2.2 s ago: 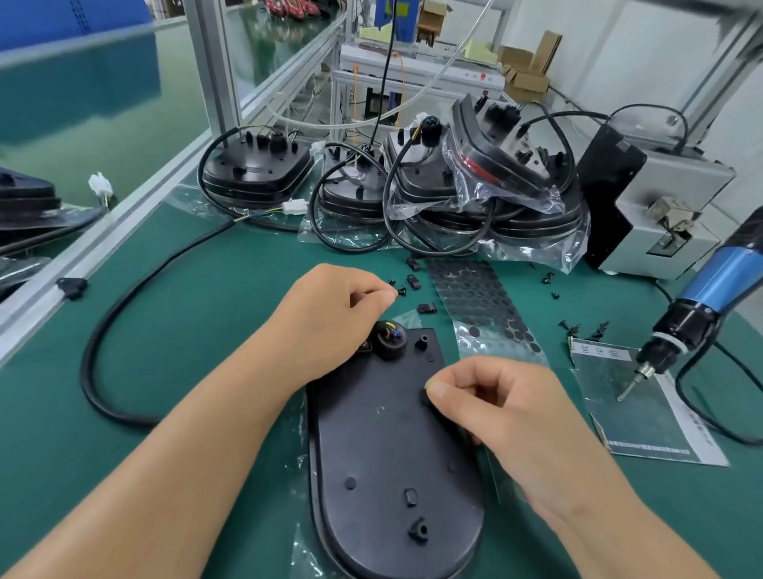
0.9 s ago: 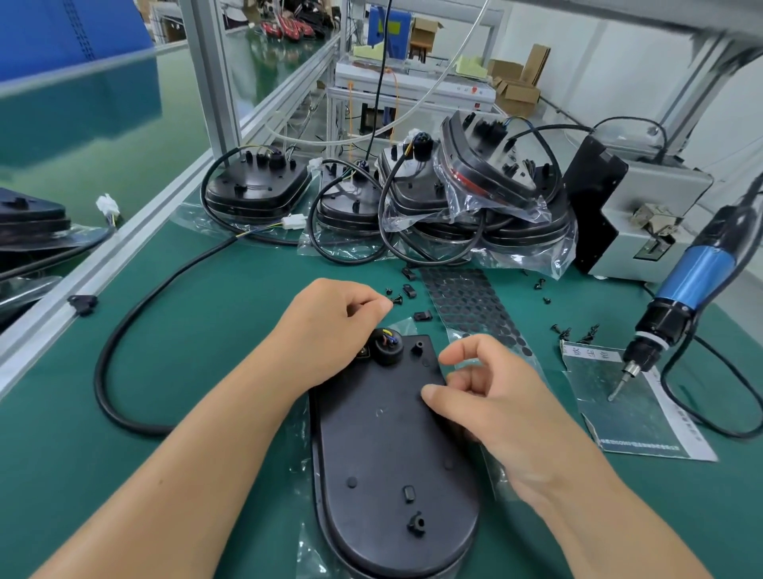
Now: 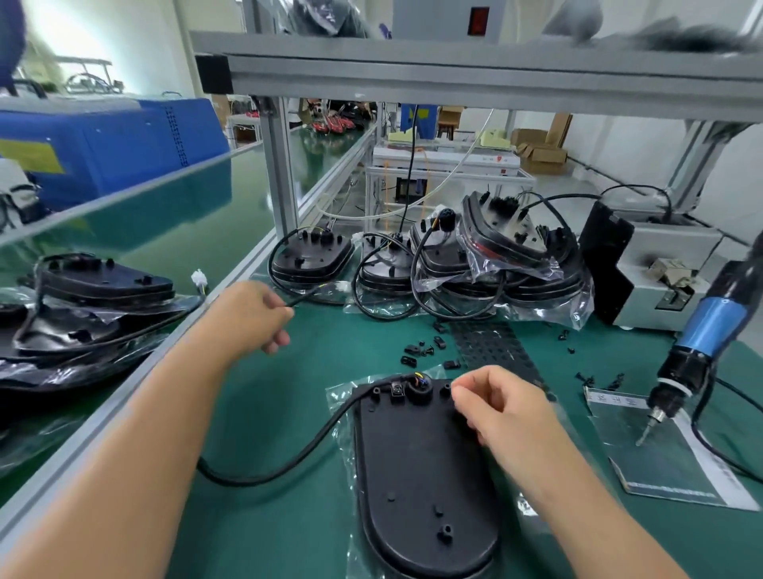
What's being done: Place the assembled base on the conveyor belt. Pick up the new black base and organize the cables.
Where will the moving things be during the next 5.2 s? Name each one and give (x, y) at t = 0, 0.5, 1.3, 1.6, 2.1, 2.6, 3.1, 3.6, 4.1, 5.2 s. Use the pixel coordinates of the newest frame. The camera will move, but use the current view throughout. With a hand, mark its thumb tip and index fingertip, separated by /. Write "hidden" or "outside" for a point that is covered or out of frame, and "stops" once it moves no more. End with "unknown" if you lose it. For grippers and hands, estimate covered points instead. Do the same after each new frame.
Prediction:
black base with cable: (423, 475) (423, 475) (379, 430) (305, 374) (28, 271) (10, 309) outside hidden hidden hidden
black base with cable: (505, 230) (505, 230) (505, 230) (505, 230) (505, 230) (505, 230) (505, 230) (524, 224) (545, 187) (463, 456)
left hand: (281, 313)/(281, 314) (451, 292)/(472, 270) (353, 360)/(327, 405) (309, 361)/(286, 323) (19, 240)/outside outside (209, 230)/(207, 243) (507, 206)/(483, 229) (493, 195)/(476, 223) (370, 260)/(376, 255)
right hand: (455, 388)/(450, 393) (388, 422)/(369, 436) (427, 396)/(420, 374) (353, 335)/(352, 325) (284, 342)/(272, 347) (296, 344)/(279, 347) (392, 311)/(378, 311) (538, 301)/(528, 292) (572, 272)/(542, 277) (483, 462)/(457, 411)

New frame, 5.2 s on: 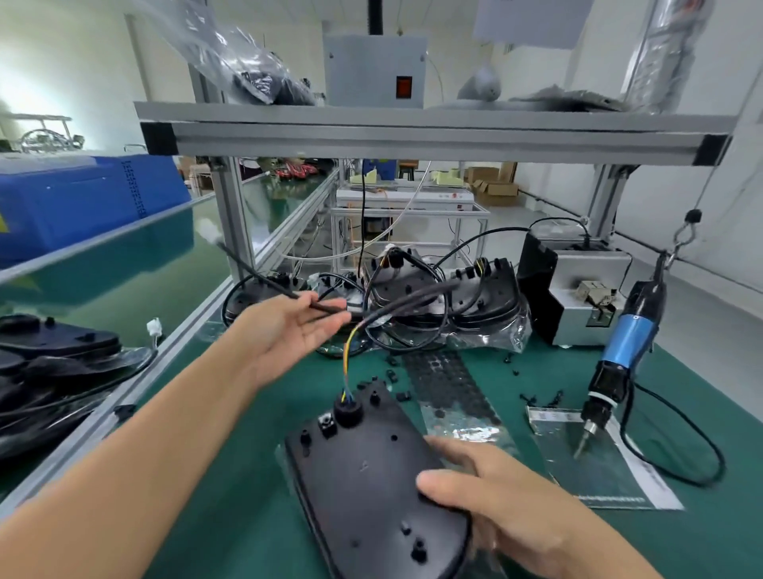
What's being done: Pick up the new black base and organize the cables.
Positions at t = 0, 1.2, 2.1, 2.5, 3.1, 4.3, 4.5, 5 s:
black base with cable: (376, 484) (365, 443) (365, 443) (365, 443) (385, 480) (397, 514) stops
small black cable clamp: hidden hidden hidden hidden hidden (378, 404) (377, 405) (380, 419)
left hand: (314, 302)/(318, 296) (305, 123)/(323, 140) (262, 195)/(292, 208) (259, 278)/(286, 295) (282, 363)/(250, 368) (382, 390)/(381, 388) (380, 391)/(379, 392) (385, 404)/(385, 404)
right hand: (414, 489)/(401, 443) (355, 158)/(357, 172) (349, 192)/(344, 221) (375, 228)/(356, 274) (391, 413)/(370, 392) (385, 410)/(384, 407) stops

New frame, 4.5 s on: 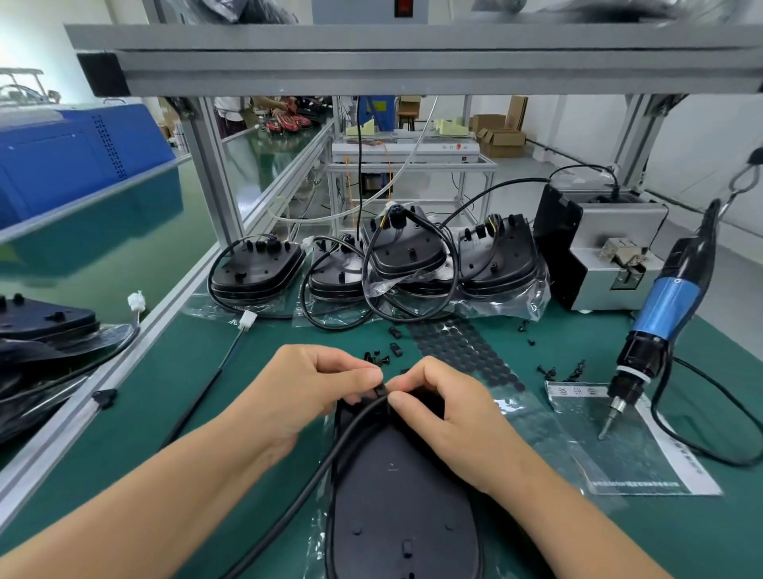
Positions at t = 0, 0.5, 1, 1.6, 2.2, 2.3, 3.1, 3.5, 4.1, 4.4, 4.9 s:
blue electric screwdriver: (665, 308) (665, 308) (665, 308) (665, 308) (665, 308) (665, 308) (663, 305) (666, 305) outside (727, 205) (683, 215)
small black cable clamp: (380, 390) (384, 407) (380, 410) (378, 415) hidden hidden hidden hidden hidden hidden hidden
small black screw: hidden hidden hidden hidden hidden hidden hidden hidden (487, 295) (452, 309) (419, 320)
left hand: (384, 376)/(382, 375) (389, 390)/(390, 391) (376, 400)/(384, 399) (370, 400)/(377, 405) (462, 342)/(466, 346) (519, 348)/(526, 354) (557, 361)/(572, 352) (555, 357)/(566, 366) (478, 306)/(491, 297) (450, 326)/(460, 312) (419, 333)/(423, 318)
right hand: (389, 396)/(389, 395) (390, 392)/(389, 394) (387, 397)/(378, 398) (383, 398)/(383, 401) (625, 301)/(607, 308) (659, 296)/(644, 300) (650, 317)/(669, 350) (618, 298)/(630, 325) (715, 161)/(674, 189) (664, 162)/(626, 195) (634, 175)/(594, 202)

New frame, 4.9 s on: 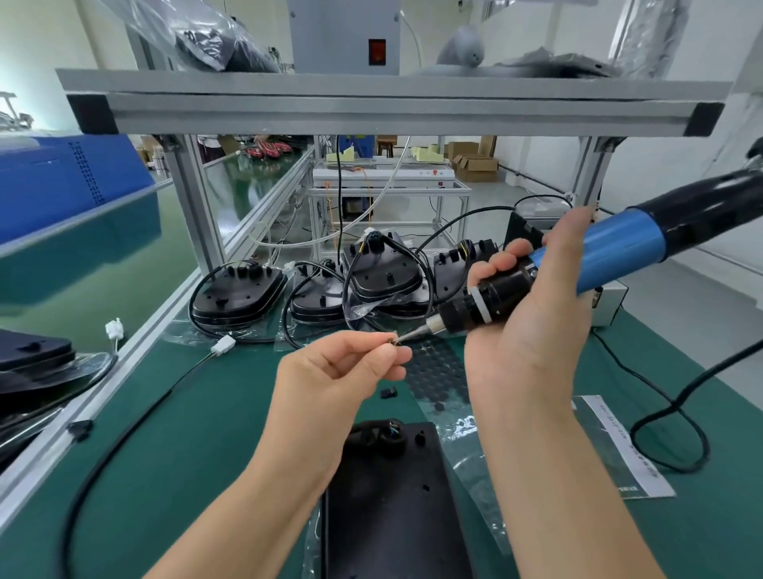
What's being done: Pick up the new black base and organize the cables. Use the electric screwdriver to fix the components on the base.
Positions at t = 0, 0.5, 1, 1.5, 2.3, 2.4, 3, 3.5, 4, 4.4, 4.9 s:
blue electric screwdriver: (610, 248) (530, 230) (425, 283) (380, 286) (379, 291) (382, 295) (397, 291) (526, 191) (613, 305) (610, 306) (611, 322)
clear sheet of black round stickers: (455, 424) (455, 424) (455, 424) (455, 424) (455, 424) (455, 424) (455, 424) (455, 424) (455, 424) (455, 424) (473, 447)
small black screw: (395, 343) (411, 398) (352, 429) (333, 424) (339, 428) (340, 427) (342, 428) hidden hidden hidden hidden
left hand: (394, 354)/(398, 340) (365, 419)/(374, 423) (367, 419)/(371, 423) (368, 418)/(367, 426) (367, 418)/(365, 430) (368, 418)/(364, 431) (366, 421)/(368, 429) (382, 450)/(388, 424) (435, 390)/(423, 381) (451, 425)/(432, 373) (430, 401)/(413, 381)
right hand: (570, 215)/(542, 236) (547, 217)/(482, 224) (446, 253)/(385, 266) (397, 263)/(354, 256) (388, 264)/(331, 255) (393, 261)/(326, 245) (418, 264)/(321, 262) (553, 142)/(472, 182) (603, 283)/(585, 310) (573, 319)/(597, 306) (430, 402)/(427, 376)

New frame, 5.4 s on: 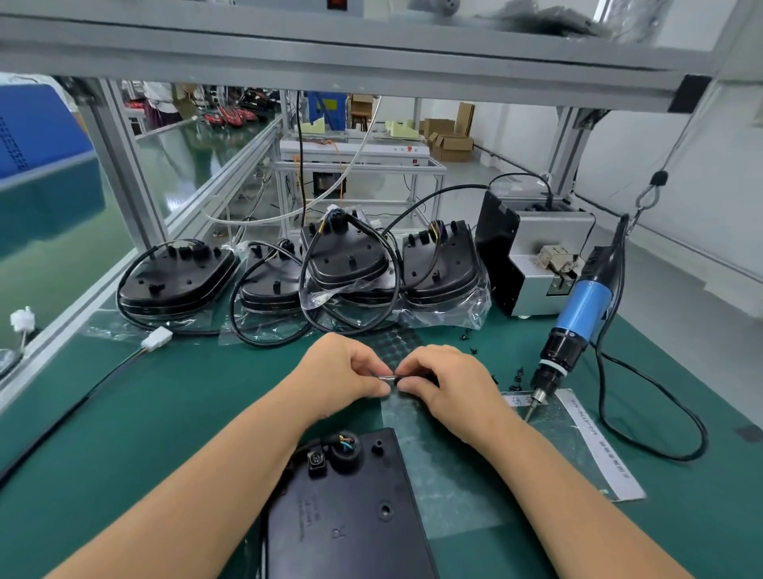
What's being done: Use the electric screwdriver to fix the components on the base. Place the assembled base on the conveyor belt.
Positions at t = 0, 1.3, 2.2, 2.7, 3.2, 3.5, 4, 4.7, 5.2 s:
clear sheet of black round stickers: (429, 439) (403, 423) (397, 419) stops
left hand: (390, 389)/(392, 377) (384, 373)/(381, 385) (362, 367)/(361, 354) (362, 381)/(366, 374) (363, 385)/(369, 381) (362, 384)/(367, 380) (364, 386)/(368, 385) (365, 385)/(370, 383) (93, 419)/(66, 405)
right hand: (395, 379)/(394, 375) (405, 389)/(400, 388) (383, 509)/(388, 531) (373, 508)/(382, 522) (374, 508)/(381, 523) (378, 507)/(378, 516) (380, 513)/(383, 526) (378, 497)/(406, 487) (390, 448)/(393, 462)

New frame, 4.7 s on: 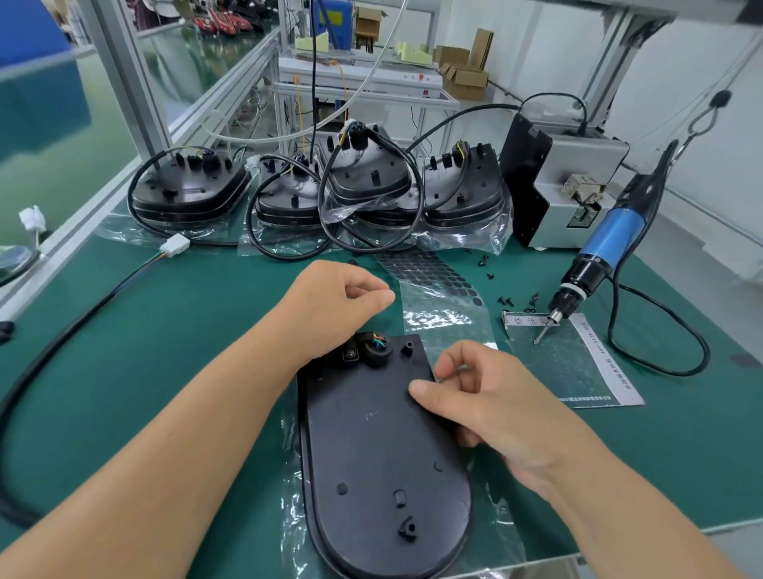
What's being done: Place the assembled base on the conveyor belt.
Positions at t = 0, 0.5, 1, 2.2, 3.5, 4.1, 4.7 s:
black base with cable: (384, 454) (384, 454) (384, 454) (313, 390) outside outside hidden
left hand: (392, 293)/(396, 292) (125, 310)/(95, 297) (173, 270)/(146, 299) (253, 311)/(265, 318) outside outside (368, 153)/(332, 176)
right hand: (407, 386)/(433, 380) (421, 344)/(424, 356) (391, 346)/(385, 364) (378, 334)/(387, 345) (161, 259)/(132, 277) (226, 221)/(197, 227) (432, 216)/(410, 218)

